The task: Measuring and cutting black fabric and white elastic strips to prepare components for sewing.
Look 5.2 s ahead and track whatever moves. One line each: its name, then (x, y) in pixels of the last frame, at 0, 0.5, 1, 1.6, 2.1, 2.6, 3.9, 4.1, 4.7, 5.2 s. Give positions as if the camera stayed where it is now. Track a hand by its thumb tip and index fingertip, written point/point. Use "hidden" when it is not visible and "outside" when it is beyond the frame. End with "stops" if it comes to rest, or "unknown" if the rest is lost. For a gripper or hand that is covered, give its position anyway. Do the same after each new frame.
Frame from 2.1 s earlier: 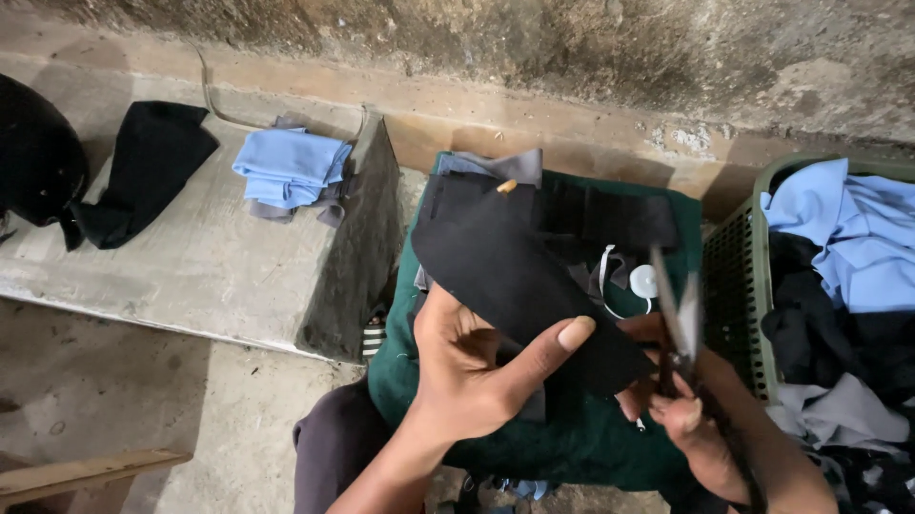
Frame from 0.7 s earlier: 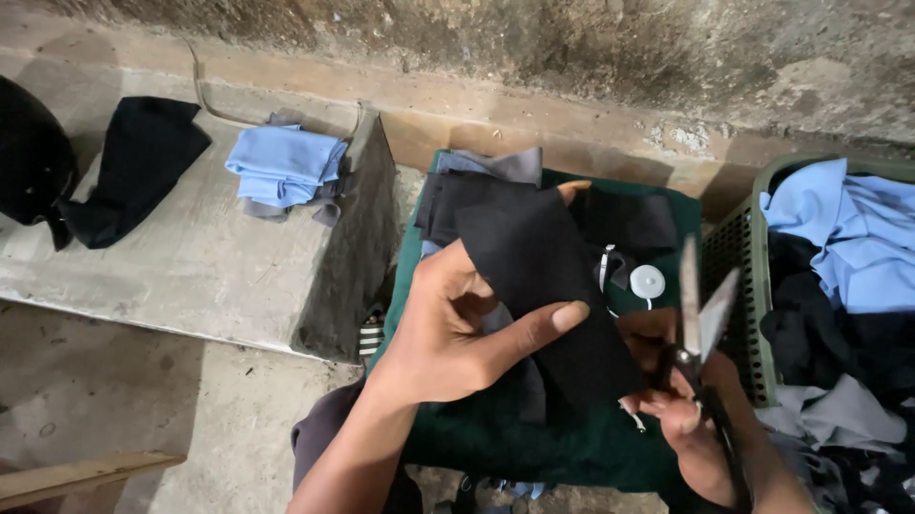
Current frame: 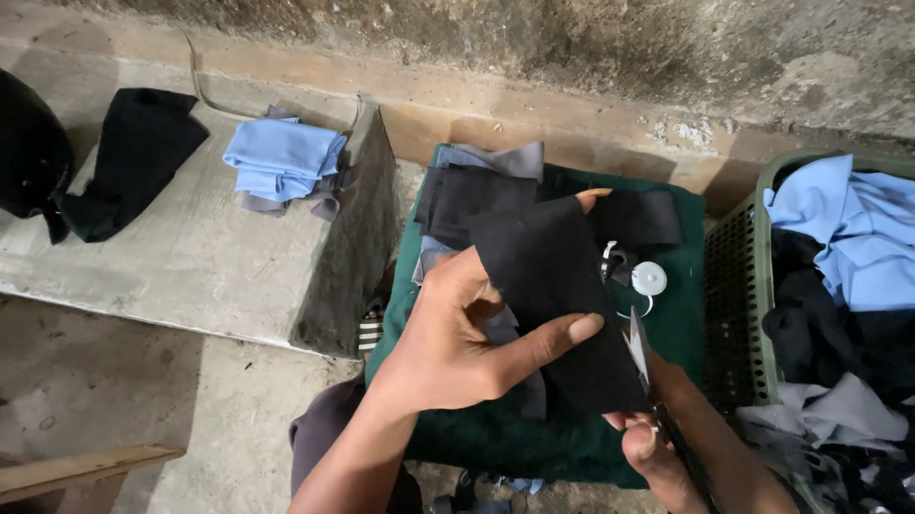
black fabric strip: (565, 293) (571, 296) (575, 299) (572, 300) (572, 300) (571, 299) (576, 308) (581, 319) stops
black-handled scissors: (655, 403) (655, 393) (656, 388) (653, 387) (650, 386) (646, 382) (649, 401) stops
left hand: (593, 317)/(589, 208) (603, 322)/(596, 209) (608, 322)/(605, 215) (607, 321)/(606, 214) (606, 322)/(603, 216) (604, 324)/(603, 214) (607, 331)/(606, 220) (613, 345)/(621, 241) (611, 348)/(614, 233) (613, 344)/(616, 230)
right hand: (630, 417)/(621, 336) (627, 400)/(628, 329) (632, 402)/(622, 341) (641, 408)/(630, 342) (627, 394)/(609, 334) (608, 386)/(571, 377) (707, 419)/(666, 363) (736, 436)/(681, 376) (726, 425)/(670, 377) (631, 405)/(622, 346)

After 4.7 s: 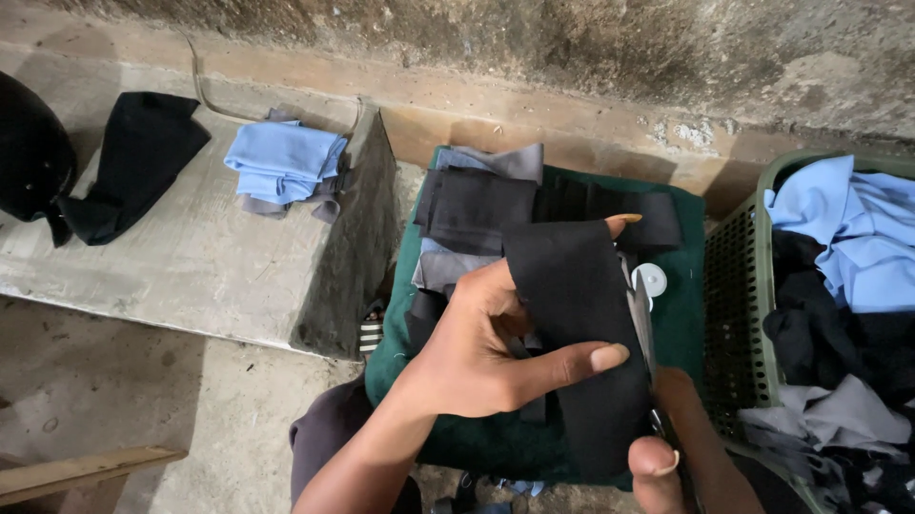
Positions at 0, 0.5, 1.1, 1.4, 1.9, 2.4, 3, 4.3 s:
black fabric strip: (583, 323) (585, 323) (575, 319) (589, 327) (557, 286) (570, 300) (549, 288) (568, 293)
black-handled scissors: (655, 407) (655, 405) (716, 359) (711, 365) (681, 363) (706, 355) (715, 358) (649, 382)
left hand: (613, 354)/(616, 238) (615, 350)/(618, 235) (611, 363)/(617, 227) (616, 398)/(641, 267) (583, 302)/(580, 200) (602, 333)/(613, 246) (549, 254)/(537, 188) (586, 317)/(595, 239)
right hand: (730, 429)/(673, 381) (634, 410)/(625, 350) (660, 343)/(635, 316) (630, 343)/(634, 363) (610, 360)/(612, 360) (633, 342)/(626, 332) (635, 346)/(648, 356) (662, 408)/(629, 348)

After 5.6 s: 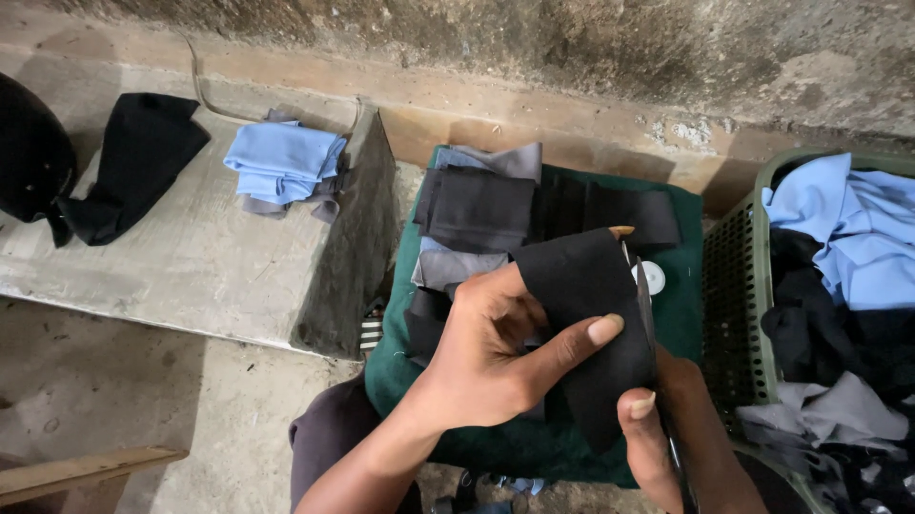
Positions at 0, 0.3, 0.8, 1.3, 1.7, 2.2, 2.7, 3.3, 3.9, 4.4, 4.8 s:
black fabric strip: (593, 307) (592, 305) (590, 304) (572, 289) (561, 288) (543, 292) (528, 307) (532, 314) stops
black-handled scissors: (656, 371) (655, 371) (651, 368) (691, 347) (700, 331) (669, 363) (626, 386) stops
left hand: (612, 324)/(619, 242) (611, 321)/(620, 239) (609, 319)/(617, 246) (589, 306)/(596, 230) (585, 311)/(592, 221) (571, 314)/(573, 230) (553, 327)/(559, 274) (562, 328)/(559, 259) (563, 331)/(562, 262) (564, 332)/(564, 270) (566, 330)/(567, 255)
right hand: (634, 390)/(631, 326) (630, 388)/(617, 328) (616, 379)/(586, 347) (674, 365)/(634, 336) (636, 346)/(644, 294) (655, 391)/(597, 333) (601, 392)/(593, 393) (609, 359)/(600, 382) (611, 373)/(593, 373) (601, 415)/(576, 340) (600, 412)/(587, 344)

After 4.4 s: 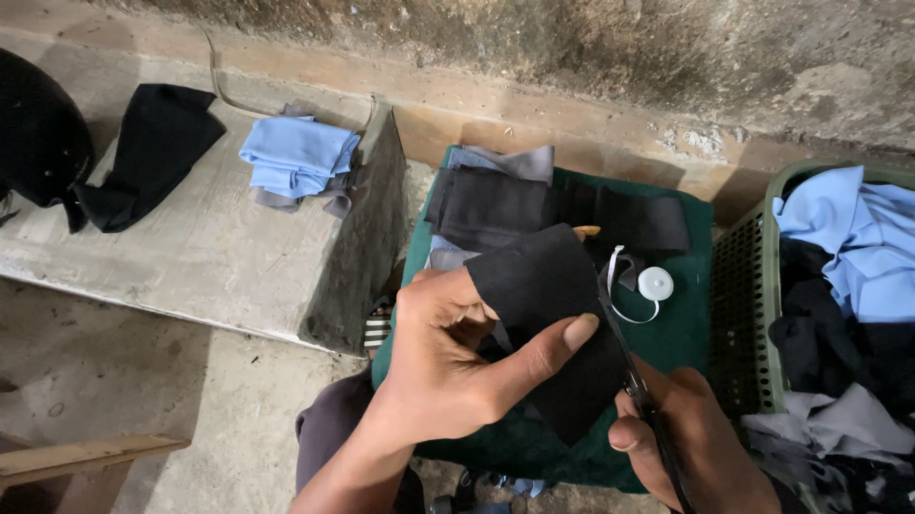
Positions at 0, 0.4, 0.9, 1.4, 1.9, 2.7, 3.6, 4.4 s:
black fabric strip: (556, 306) (558, 304) (560, 304) (561, 306) (570, 309) (578, 308) (556, 277) (587, 312)
black-handled scissors: (638, 390) (637, 387) (637, 400) (638, 402) (639, 406) (643, 398) (680, 383) (714, 341)
left hand: (586, 324)/(586, 264) (588, 322)/(590, 250) (590, 323)/(591, 255) (591, 330)/(589, 249) (602, 332)/(602, 251) (609, 320)/(615, 254) (582, 295)/(575, 263) (607, 349)/(606, 313)
right hand: (610, 414)/(585, 339) (608, 411)/(596, 345) (596, 369)/(624, 414) (595, 396)/(587, 411) (613, 379)/(606, 415) (607, 355)/(604, 405) (608, 370)/(619, 365) (646, 327)/(644, 328)

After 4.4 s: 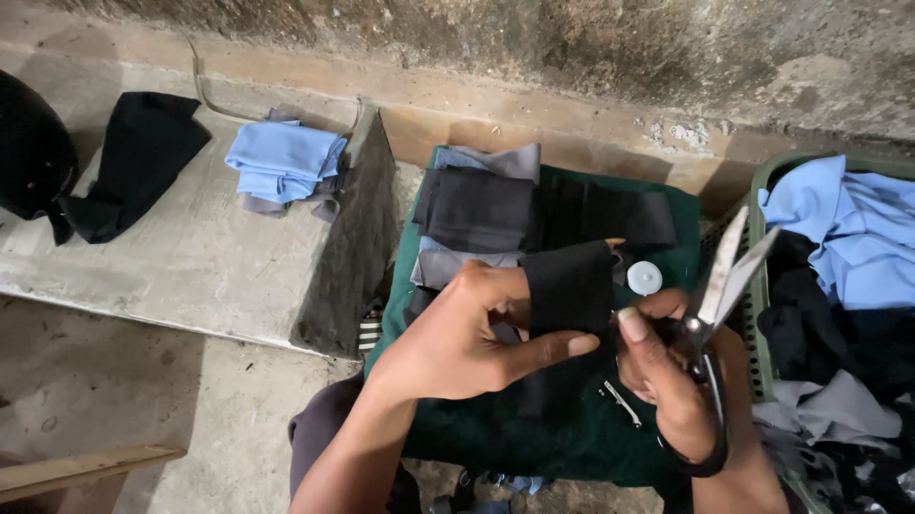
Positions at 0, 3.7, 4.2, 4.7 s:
left hand: (590, 342)/(589, 307) (597, 317)/(590, 213) (598, 317)/(593, 205) (598, 319)/(600, 233)

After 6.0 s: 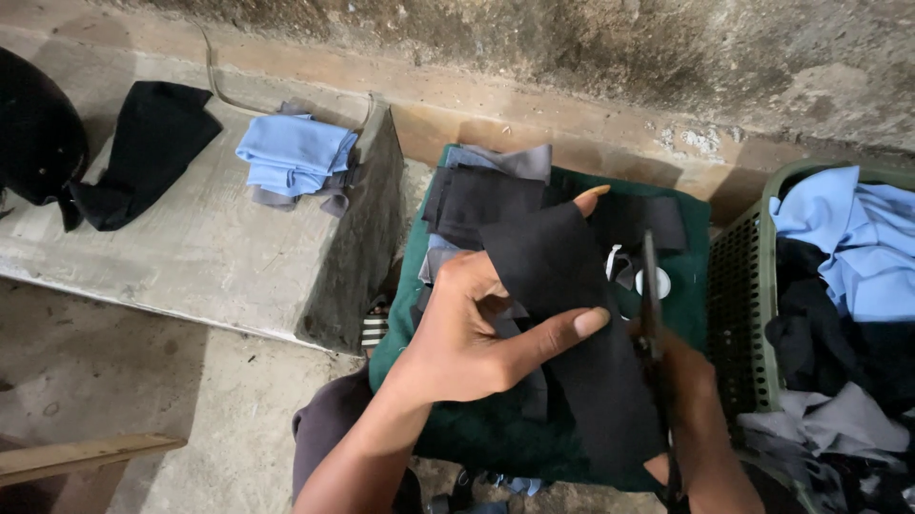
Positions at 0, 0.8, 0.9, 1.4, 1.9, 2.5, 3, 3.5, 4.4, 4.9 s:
black fabric strip: (569, 300) (592, 317) (594, 322) (571, 289) (536, 277) (530, 292) (520, 295) (551, 322) (568, 309) (571, 290)
black-handled scissors: (652, 350) (714, 358) (716, 358) (694, 371) (600, 398) stops
round white tape measure: (653, 283) (653, 283) (653, 283) (653, 283) (653, 283) (647, 294) (631, 257) (533, 370) (546, 360) hidden
left hand: (597, 315)/(596, 214) (623, 359)/(643, 257) (624, 365)/(652, 269) (603, 333)/(614, 224) (481, 210)/(472, 256) (510, 209)/(587, 239) (498, 204)/(577, 249) (566, 227)/(553, 247) (573, 311)/(586, 305) (550, 297)/(554, 294)
right hand: (640, 379)/(637, 365) (631, 347)/(635, 330) (630, 344)/(636, 343) (640, 318)/(638, 318) (600, 427)/(613, 374) (619, 304)/(624, 308) (612, 259)/(623, 261) (573, 315)/(564, 321) (557, 319)/(566, 327) (574, 315)/(589, 280)

